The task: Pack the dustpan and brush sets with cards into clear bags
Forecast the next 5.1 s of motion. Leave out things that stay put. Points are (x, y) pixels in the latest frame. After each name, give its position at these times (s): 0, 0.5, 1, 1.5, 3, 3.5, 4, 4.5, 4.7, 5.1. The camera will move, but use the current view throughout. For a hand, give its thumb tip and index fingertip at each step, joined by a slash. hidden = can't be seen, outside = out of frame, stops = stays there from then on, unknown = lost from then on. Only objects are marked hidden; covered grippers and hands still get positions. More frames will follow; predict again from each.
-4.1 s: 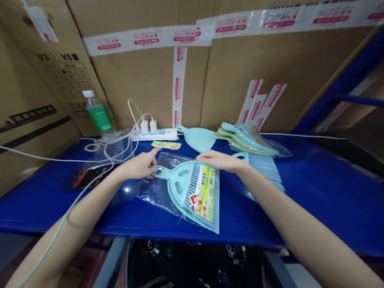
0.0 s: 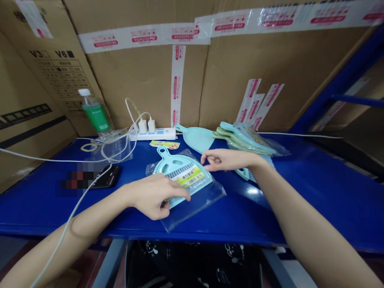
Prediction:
light blue dustpan and brush set with card: (181, 174) (188, 173) (191, 171) stops
clear plastic bag: (186, 186) (193, 184) (194, 182) (193, 179) (192, 177) stops
left hand: (167, 205)/(188, 203) (174, 196)/(188, 191) (180, 193)/(185, 186) (178, 186)/(183, 182) (179, 188)/(185, 185) (177, 187)/(185, 183) (175, 185)/(170, 186) (178, 212)/(175, 195) (175, 201)/(174, 195) (174, 192)/(173, 195)
right hand: (202, 170)/(203, 167) (203, 169)/(193, 148) (202, 158)/(197, 154) (200, 156)/(196, 157) (203, 191)/(187, 161) (209, 191)/(186, 161) (213, 189)/(186, 162) (213, 189)/(187, 162) (203, 186)/(187, 162) (201, 191)/(187, 161)

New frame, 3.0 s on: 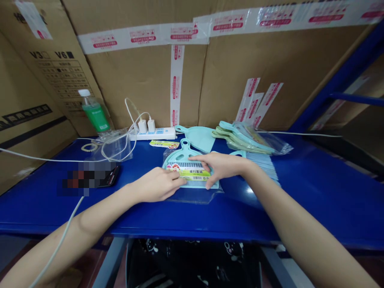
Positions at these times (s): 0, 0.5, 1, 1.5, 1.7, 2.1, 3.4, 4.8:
left hand: (178, 187)/(184, 184) (176, 186)/(184, 182) (174, 184)/(170, 185) (177, 210)/(175, 193) (174, 200)/(174, 194) (173, 191)/(172, 193) (177, 179)/(171, 183) (173, 172)/(170, 175)
right hand: (202, 190)/(186, 160) (208, 190)/(185, 160) (212, 188)/(185, 162) (212, 188)/(187, 162) (201, 185)/(186, 162) (200, 189)/(186, 160) (200, 179)/(189, 160) (208, 180)/(191, 160)

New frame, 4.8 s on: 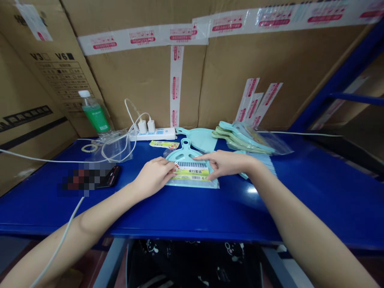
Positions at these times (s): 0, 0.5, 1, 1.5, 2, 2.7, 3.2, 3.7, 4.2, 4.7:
left hand: (173, 173)/(170, 175) (171, 171)/(169, 172) (171, 177)/(185, 178) (171, 179)/(190, 177) (171, 179)/(190, 177) (167, 174)/(180, 178) (161, 171)/(165, 178) (165, 173)/(163, 175) (173, 180)/(183, 176) (171, 181)/(184, 175)
right hand: (208, 180)/(192, 160) (212, 176)/(191, 160) (215, 175)/(190, 161) (197, 174)/(181, 167) (190, 179)/(181, 160) (205, 177)/(195, 155) (211, 174)/(192, 158) (214, 175)/(191, 160) (201, 173)/(186, 169) (197, 177)/(187, 179)

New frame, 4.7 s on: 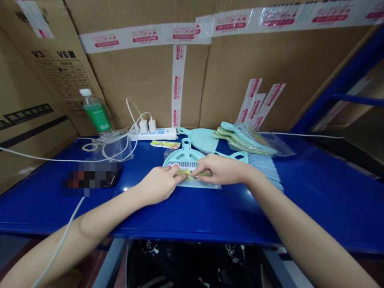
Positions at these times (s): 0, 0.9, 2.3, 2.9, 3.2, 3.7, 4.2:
left hand: (173, 182)/(185, 175) (168, 179)/(178, 177) (179, 181)/(166, 172) (176, 178)/(171, 179) (175, 176)/(173, 180) (176, 177)/(173, 182) (175, 173)/(172, 179)
right hand: (199, 178)/(189, 180) (218, 174)/(201, 181) (206, 192)/(207, 185) (209, 180)/(211, 185) (208, 179)/(209, 183) (205, 186)/(205, 186) (204, 181)/(207, 182)

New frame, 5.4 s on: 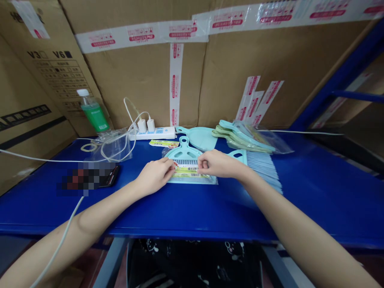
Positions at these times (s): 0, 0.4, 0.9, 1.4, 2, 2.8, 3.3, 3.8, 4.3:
left hand: (173, 169)/(169, 174) (170, 169)/(174, 168) (176, 171)/(186, 172) (174, 170)/(185, 173) (172, 170)/(185, 174) (172, 170)/(182, 173) (168, 169)/(174, 173) (168, 171)/(173, 173) (170, 171)/(165, 174)
right hand: (201, 172)/(202, 174) (203, 171)/(200, 173) (203, 170)/(188, 174) (200, 170)/(188, 173) (204, 171)/(190, 175) (209, 169)/(196, 175) (214, 168)/(201, 176) (212, 169)/(202, 175) (209, 170)/(207, 174)

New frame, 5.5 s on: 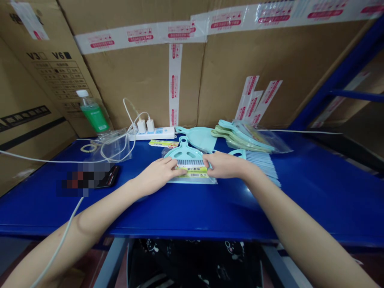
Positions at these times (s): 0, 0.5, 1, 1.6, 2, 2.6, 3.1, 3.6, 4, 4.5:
left hand: (173, 172)/(185, 172) (174, 172)/(184, 173) (172, 172)/(184, 173) (169, 170)/(178, 174) (164, 168)/(173, 174) (156, 166)/(161, 175) (167, 170)/(167, 172) (171, 174)/(185, 172) stops
right hand: (210, 172)/(206, 170) (196, 173)/(190, 177) (206, 171)/(191, 176) (215, 169)/(200, 175) (219, 167)/(206, 175) (218, 166)/(208, 174) (212, 167)/(206, 175) (202, 170)/(186, 173) stops

